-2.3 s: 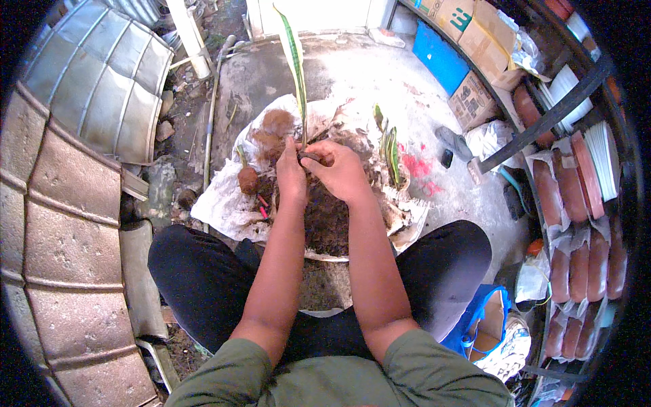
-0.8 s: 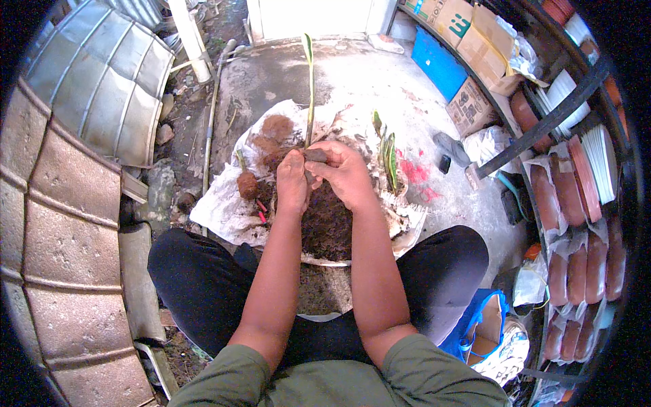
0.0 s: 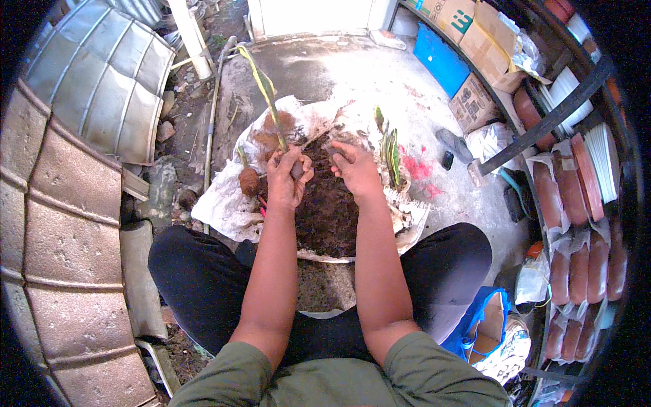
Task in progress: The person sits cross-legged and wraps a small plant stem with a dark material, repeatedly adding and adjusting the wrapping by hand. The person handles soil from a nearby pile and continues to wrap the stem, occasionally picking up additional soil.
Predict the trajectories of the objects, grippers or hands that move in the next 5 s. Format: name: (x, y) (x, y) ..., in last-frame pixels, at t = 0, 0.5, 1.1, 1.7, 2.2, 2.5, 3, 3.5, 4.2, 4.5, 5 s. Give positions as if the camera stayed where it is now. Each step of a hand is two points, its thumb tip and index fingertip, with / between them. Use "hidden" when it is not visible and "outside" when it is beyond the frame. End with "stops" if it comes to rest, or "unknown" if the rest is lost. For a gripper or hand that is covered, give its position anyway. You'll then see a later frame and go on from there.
snake plant leaf with soil ball: (275, 114) (301, 108) (303, 108) (306, 100) (329, 104) (330, 107) (291, 102) (304, 104) (301, 101) (302, 101) (312, 102)
left hand: (294, 148)/(295, 150) (310, 144)/(310, 142) (280, 139)/(310, 139) (282, 134)/(310, 140) (267, 137)/(325, 151) (271, 138)/(325, 159) (283, 137)/(307, 136) (305, 149)/(314, 146) (261, 136)/(305, 148) (259, 140)/(310, 145) (282, 136)/(321, 140)
right hand: (333, 156)/(333, 145) (340, 145)/(337, 148) (300, 154)/(301, 141) (309, 153)/(303, 140) (305, 168)/(297, 148) (308, 174)/(299, 150) (313, 154)/(310, 137) (314, 159)/(309, 148) (294, 165)/(298, 148) (297, 162)/(302, 145) (304, 163)/(312, 144)

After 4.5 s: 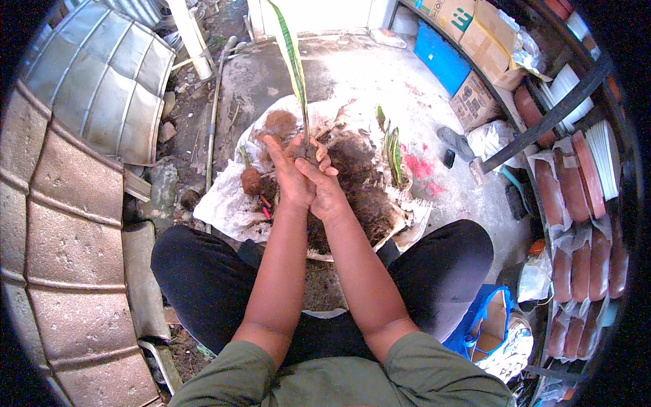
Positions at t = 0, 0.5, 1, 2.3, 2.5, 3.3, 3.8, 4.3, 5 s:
snake plant leaf with soil ball: (303, 100) (313, 101) (315, 102) (305, 100) (316, 100) (317, 102) (318, 102) (317, 102) (307, 104)
left hand: (261, 139)/(312, 144) (284, 135)/(323, 139) (315, 135)/(335, 140) (292, 129)/(312, 138) (299, 131)/(317, 145) (290, 132)/(332, 132) (294, 129)/(331, 136) (283, 130)/(325, 143) (306, 138)/(330, 145)
right hand: (299, 161)/(304, 144) (307, 162)/(314, 143) (325, 155)/(321, 144) (307, 152)/(312, 136) (307, 146)/(309, 136) (336, 142)/(310, 138) (332, 143)/(307, 141) (315, 154)/(310, 141) (318, 152)/(312, 149)

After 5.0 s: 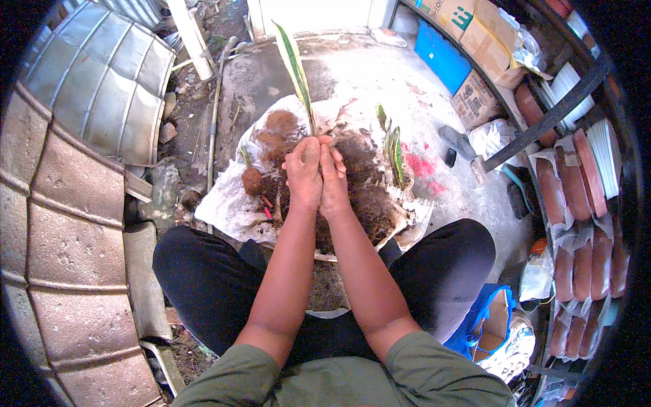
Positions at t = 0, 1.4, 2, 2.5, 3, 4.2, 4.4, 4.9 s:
snake plant leaf with soil ball: (307, 104) (321, 104) (357, 112) (370, 117) (365, 124) (359, 130) (362, 131) (376, 138)
left hand: (307, 138)/(331, 144) (307, 147)/(320, 149) (288, 144)/(287, 139) (311, 145)/(323, 144) (300, 145)/(306, 139) (289, 152)/(305, 152) (286, 149)/(305, 150) (304, 152)/(321, 151)
right hand: (319, 151)/(312, 149) (304, 142)/(301, 141) (320, 139)/(310, 159) (336, 144)/(325, 160) (324, 140)/(315, 146) (322, 146)/(308, 155) (329, 143)/(310, 155) (345, 137)/(329, 162)

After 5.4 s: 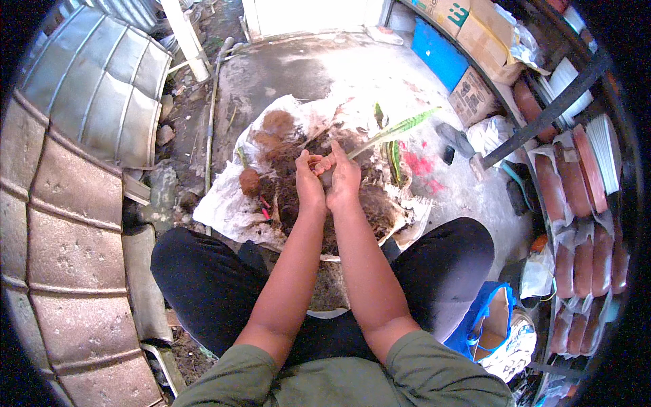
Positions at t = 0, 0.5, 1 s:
snake plant leaf with soil ball: (373, 141) (362, 130) (363, 139)
left hand: (301, 150)/(318, 157) (279, 150)/(298, 143) (282, 152)/(310, 134)
right hand: (337, 142)/(332, 159) (330, 137)/(308, 141) (338, 136)/(312, 142)

